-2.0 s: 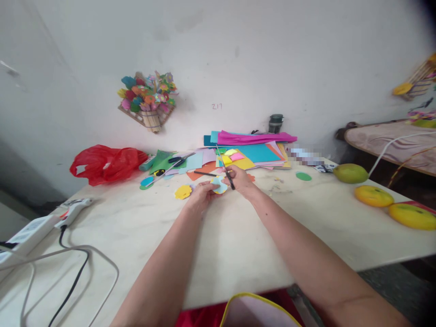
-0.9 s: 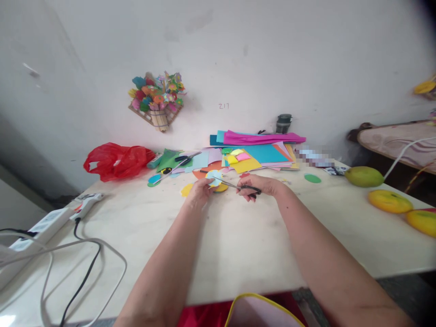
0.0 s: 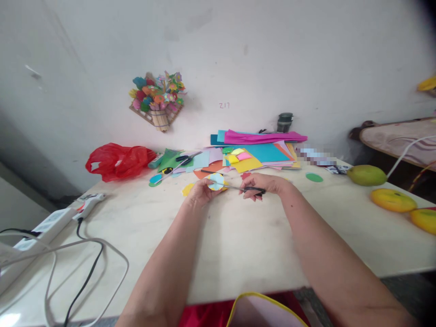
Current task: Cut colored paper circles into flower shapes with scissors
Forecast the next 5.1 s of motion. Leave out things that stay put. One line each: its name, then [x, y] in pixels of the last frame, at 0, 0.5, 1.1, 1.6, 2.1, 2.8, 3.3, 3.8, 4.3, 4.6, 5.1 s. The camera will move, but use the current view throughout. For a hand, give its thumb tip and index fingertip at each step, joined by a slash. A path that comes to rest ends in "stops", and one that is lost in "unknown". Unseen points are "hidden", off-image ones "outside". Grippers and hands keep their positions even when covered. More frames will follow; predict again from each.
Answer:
light blue paper circle: [216, 182] [217, 183] [216, 182] [216, 182] [216, 182] [216, 181] [216, 181] [215, 180] [212, 178] [211, 176] [211, 174]

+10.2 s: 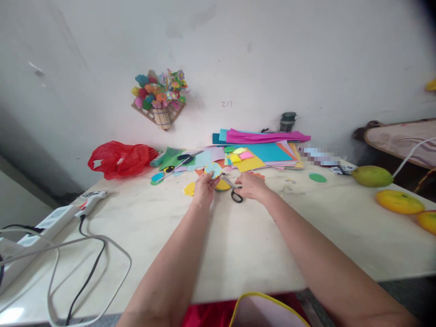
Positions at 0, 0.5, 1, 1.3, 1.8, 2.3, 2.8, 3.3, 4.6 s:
black-handled scissors: [233, 187] [237, 192] [237, 192] [237, 192] [237, 192] [237, 192] [237, 192] [237, 192] [235, 174]
light blue paper circle: [213, 170] [220, 171] [219, 170] [220, 171] [222, 172] [222, 171] [217, 172] [217, 173] [219, 174]
left hand: [213, 173]/[211, 171] [221, 173]/[219, 174] [220, 173]/[218, 172] [220, 174]/[218, 174] [222, 175]/[219, 175] [224, 174]/[221, 175] [218, 175]/[217, 172] stops
right hand: [234, 190]/[235, 188] [223, 180]/[221, 181] [226, 180]/[225, 181] [230, 173]/[228, 176] [229, 177]/[229, 178] [233, 174]/[234, 175] [245, 168]/[246, 170] [253, 173]/[251, 171] [226, 175]/[228, 170]

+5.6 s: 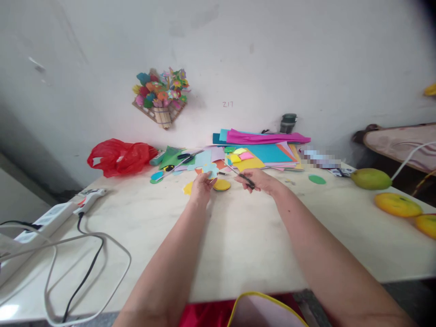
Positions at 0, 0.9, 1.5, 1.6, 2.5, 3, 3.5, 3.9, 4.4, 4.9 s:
black-handled scissors: [240, 174] [238, 187] [236, 187] [236, 187] [235, 187] [234, 187] [234, 187] [234, 187] [235, 190] [244, 180]
right hand: [235, 180]/[240, 184] [235, 196]/[236, 195] [233, 195]/[234, 194] [232, 195]/[234, 195] [230, 194]/[233, 194] [229, 194]/[232, 194] [229, 194]/[231, 194] [229, 194]/[230, 194] [234, 200]/[234, 199] [242, 186]/[246, 184]

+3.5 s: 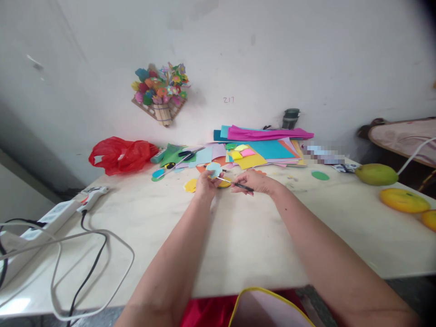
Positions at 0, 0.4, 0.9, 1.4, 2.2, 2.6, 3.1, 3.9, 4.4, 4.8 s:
black-handled scissors: [236, 183] [236, 184] [236, 187] [246, 177] [241, 190] [241, 190] [241, 190] [242, 181] [242, 172] [225, 180]
light blue paper circle: [214, 170] [214, 170] [211, 169] [212, 168] [219, 168] [220, 167] [221, 168] [213, 168] [205, 166] [201, 166]
left hand: [214, 172]/[212, 168] [214, 172]/[212, 169] [212, 171]/[209, 168] [212, 171]/[210, 168] [221, 170]/[220, 171] [223, 170]/[220, 172] [224, 171]/[222, 171] [215, 171]/[214, 170] [208, 169]/[208, 168] [203, 170]/[202, 168]
right hand: [231, 191]/[232, 191] [231, 191]/[232, 191] [235, 197]/[236, 196] [244, 183]/[247, 181] [225, 177]/[224, 177] [227, 176]/[226, 176] [227, 176]/[227, 177] [246, 187]/[244, 182] [236, 175]/[238, 175] [220, 188]/[225, 187]

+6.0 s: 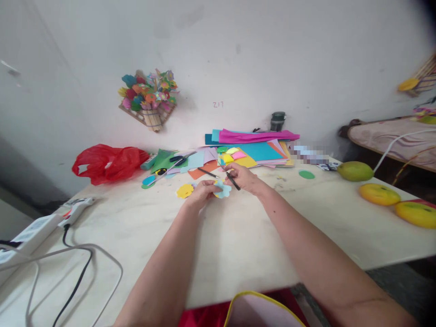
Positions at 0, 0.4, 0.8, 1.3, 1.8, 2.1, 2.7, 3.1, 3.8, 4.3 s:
black-handled scissors: [229, 176] [228, 176] [227, 176] [220, 183] [220, 183] [220, 183] [221, 184] [220, 184] [221, 184] [233, 183]
light blue paper circle: [222, 189] [217, 182] [208, 173] [202, 172] [203, 172] [204, 173] stops
left hand: [221, 191]/[220, 188] [217, 183]/[216, 181] [207, 175]/[203, 177] [202, 175]/[201, 173] stops
right hand: [224, 183]/[224, 172] [223, 181]/[224, 171] [219, 180]/[222, 177] [212, 185]/[218, 190] [210, 185]/[217, 189] [211, 184]/[217, 190] [211, 186]/[218, 189] [210, 188]/[219, 189] [211, 190]/[218, 190] [229, 189]/[235, 192]

